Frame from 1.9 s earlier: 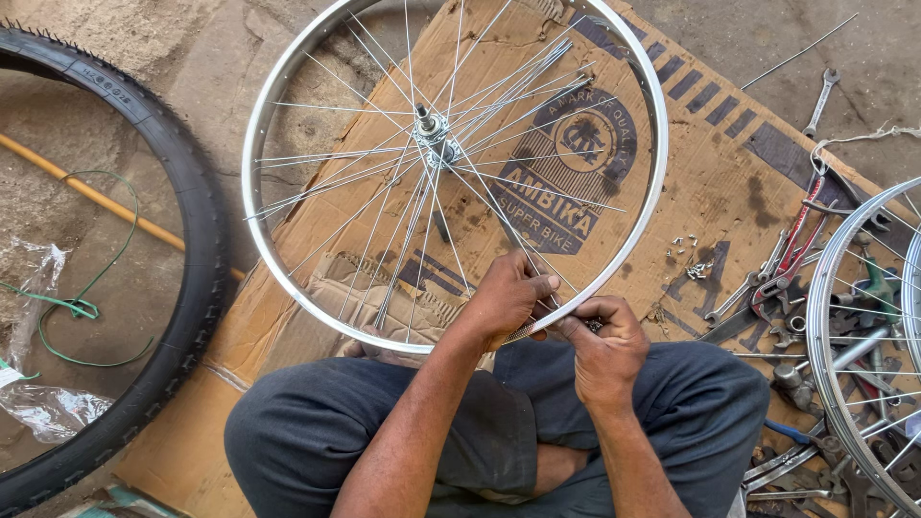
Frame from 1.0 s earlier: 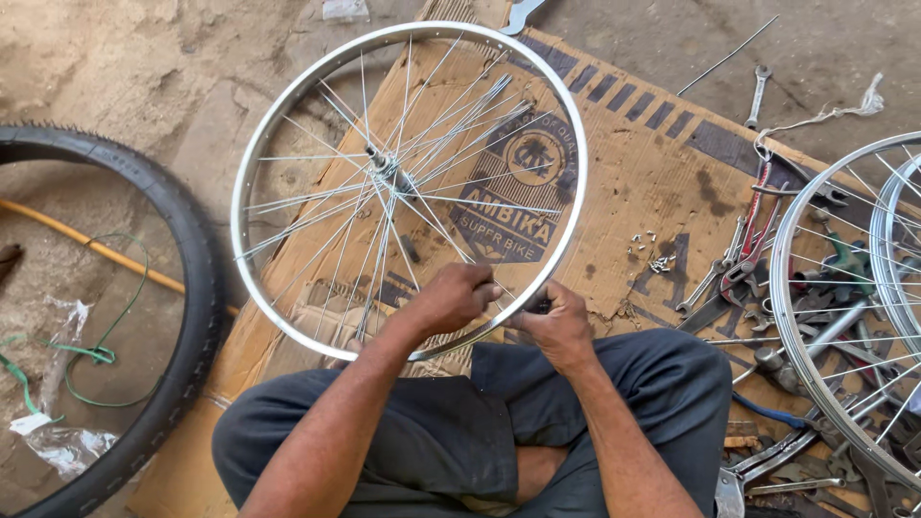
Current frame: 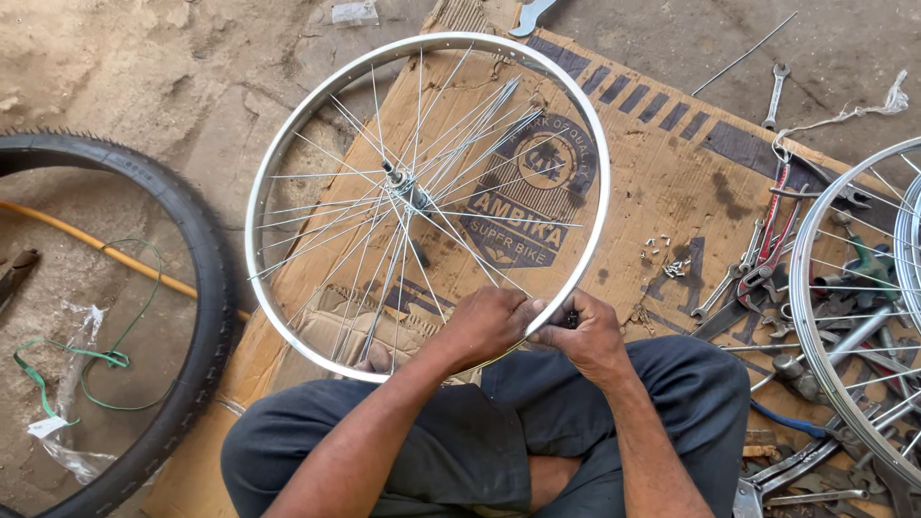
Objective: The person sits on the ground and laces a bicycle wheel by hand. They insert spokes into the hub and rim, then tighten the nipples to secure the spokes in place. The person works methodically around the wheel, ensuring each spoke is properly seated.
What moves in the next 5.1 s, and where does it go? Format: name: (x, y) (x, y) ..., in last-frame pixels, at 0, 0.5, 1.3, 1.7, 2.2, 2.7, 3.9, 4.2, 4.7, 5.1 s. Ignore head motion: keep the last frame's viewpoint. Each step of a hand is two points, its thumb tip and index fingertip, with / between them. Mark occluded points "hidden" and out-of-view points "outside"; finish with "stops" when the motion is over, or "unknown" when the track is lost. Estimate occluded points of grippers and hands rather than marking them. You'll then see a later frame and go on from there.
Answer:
left hand: (526, 296)/(509, 308) (530, 302)/(526, 303) (511, 332)/(498, 338) (490, 353)/(476, 353) (499, 305)/(495, 321) (519, 322)/(512, 325) (518, 312)/(508, 315) (520, 312)/(512, 319) stops
right hand: (531, 330)/(546, 315) (541, 326)/(559, 316) (528, 363)/(535, 349) (509, 389)/(501, 375) (497, 394)/(484, 380) (609, 310)/(599, 299) (532, 353)/(535, 349) (529, 356)/(530, 352) (528, 357)/(533, 354) (531, 353)/(541, 352)

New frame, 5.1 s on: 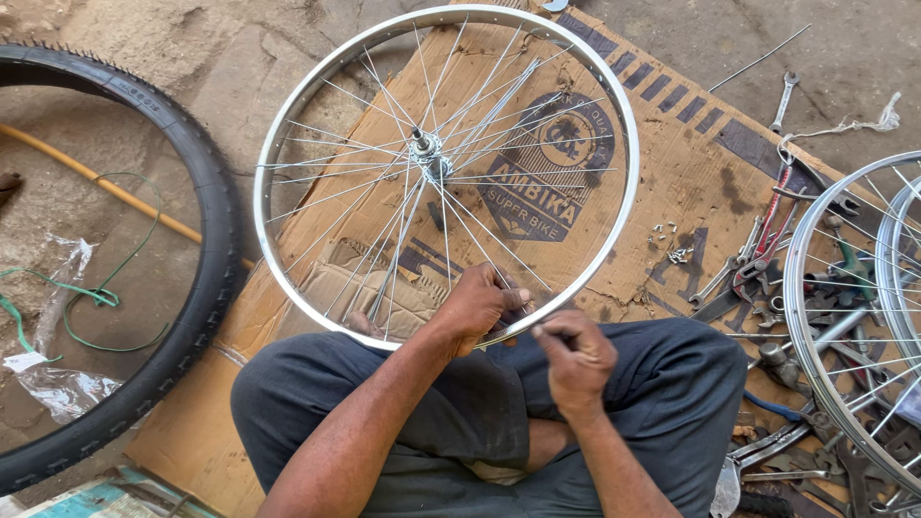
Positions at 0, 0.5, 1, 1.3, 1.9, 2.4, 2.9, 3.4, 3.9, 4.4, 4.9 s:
silver spoked bicycle wheel: (436, 165) (438, 166) (437, 166) (433, 171) (430, 175) (430, 170) (432, 177) (436, 172) (433, 170) (433, 173) (452, 175)
left hand: (528, 288)/(519, 294) (529, 288)/(520, 294) (525, 291)/(515, 297) (512, 295)/(486, 287) (527, 314)/(523, 318) (531, 320)/(528, 317) (525, 295)/(504, 311) (526, 308)/(521, 312) (519, 309)/(515, 311) (529, 302)/(514, 309) (497, 344)/(478, 339)
right hand: (534, 327)/(546, 326) (535, 331)/(544, 330) (532, 324)/(554, 320) (529, 326)/(549, 321) (527, 329)/(538, 316) (532, 326)/(546, 316) (539, 326)/(554, 317) (536, 323)/(552, 315) (534, 322)/(550, 316) (538, 324)/(553, 317) (592, 253)/(589, 266)

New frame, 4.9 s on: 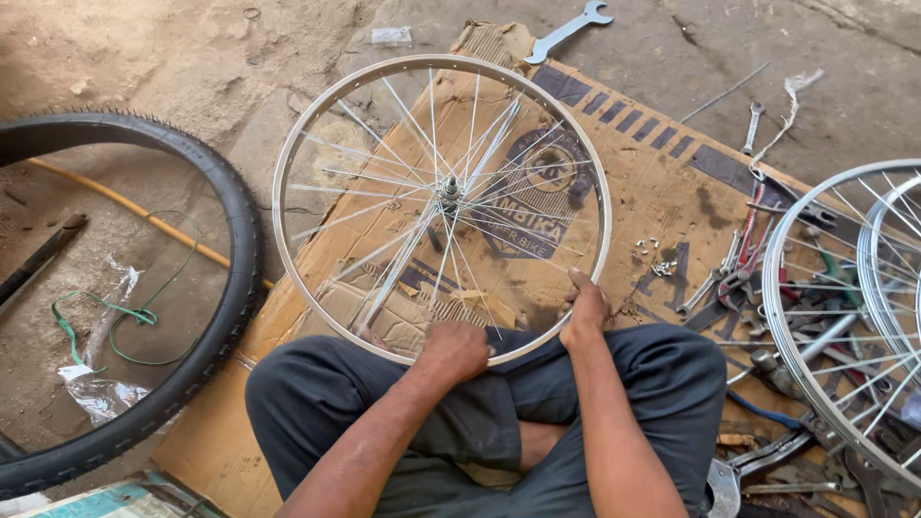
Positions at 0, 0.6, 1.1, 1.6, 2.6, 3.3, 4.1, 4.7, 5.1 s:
silver spoked bicycle wheel: (446, 204) (457, 184) (446, 201) (444, 205) (436, 200) (438, 194) (437, 200) (434, 185) (422, 193)
left hand: (488, 352)/(471, 349) (479, 296)/(472, 278) (481, 275)/(473, 270) (483, 199)/(492, 215) (483, 198)/(479, 189) (474, 197)/(478, 194) (500, 299)/(494, 318) (513, 295)/(506, 291) (512, 282)/(510, 286)
right hand: (575, 270)/(574, 283) (579, 283)/(580, 298) (569, 281)/(582, 285) (576, 275)/(583, 284) (588, 279)/(574, 292) (588, 276)/(576, 285) (587, 278)/(574, 290) (599, 293)/(601, 284) (586, 301)/(585, 300)

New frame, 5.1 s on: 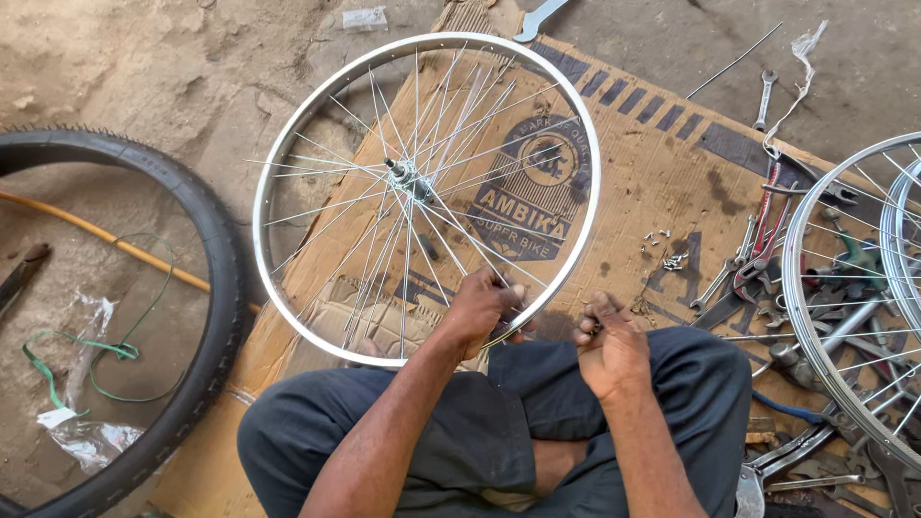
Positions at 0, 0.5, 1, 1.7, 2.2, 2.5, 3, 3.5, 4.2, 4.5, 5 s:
left hand: (521, 283)/(519, 286) (521, 277)/(521, 280) (525, 278)/(521, 285) (523, 280)/(516, 283) (526, 281)/(518, 286) (527, 284)/(519, 289) (535, 305)/(511, 306) (526, 303)/(518, 306) (534, 297)/(518, 307) (533, 296)/(520, 305) (540, 305)/(540, 309)
right hand: (601, 297)/(600, 295) (566, 307)/(576, 301) (555, 321)/(557, 314) (544, 319)/(550, 313) (537, 317)/(547, 311) (533, 322)/(547, 316) (538, 331)/(553, 318) (536, 333)/(550, 321) (531, 329)/(549, 316) (531, 330)/(546, 312) (543, 326)/(556, 309)

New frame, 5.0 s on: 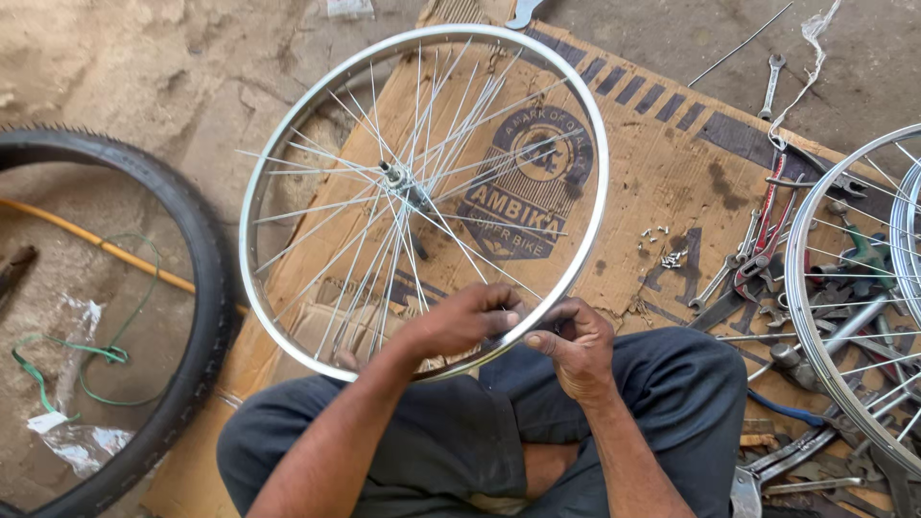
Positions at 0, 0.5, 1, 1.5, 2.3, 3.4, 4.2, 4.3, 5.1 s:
left hand: (528, 322)/(529, 324) (524, 313)/(523, 323) (495, 287)/(497, 296) (509, 336)/(496, 341) (502, 313)/(500, 317) (506, 311)/(502, 314) stops
right hand: (532, 341)/(545, 323) (533, 337)/(546, 324) (528, 335)/(541, 326) (586, 303)/(589, 289) (645, 289)/(640, 282) (510, 347)/(500, 333) (553, 343)/(550, 333) (539, 347)/(538, 338) (528, 349)/(532, 347)

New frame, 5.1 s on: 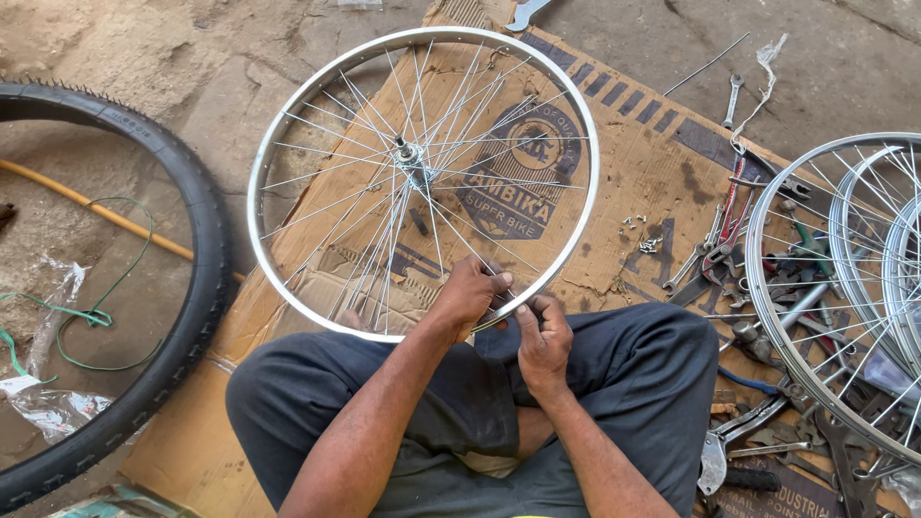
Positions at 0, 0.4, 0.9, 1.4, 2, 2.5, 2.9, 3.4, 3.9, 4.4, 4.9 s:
left hand: (508, 274)/(501, 274) (507, 274)/(498, 275) (506, 273)/(497, 276) (506, 290)/(498, 278) (515, 284)/(508, 295) (515, 283)/(507, 295) (517, 282)/(507, 291) (516, 288)/(511, 295) (515, 290)/(513, 294) (507, 281)/(502, 279) (515, 293)/(509, 299)

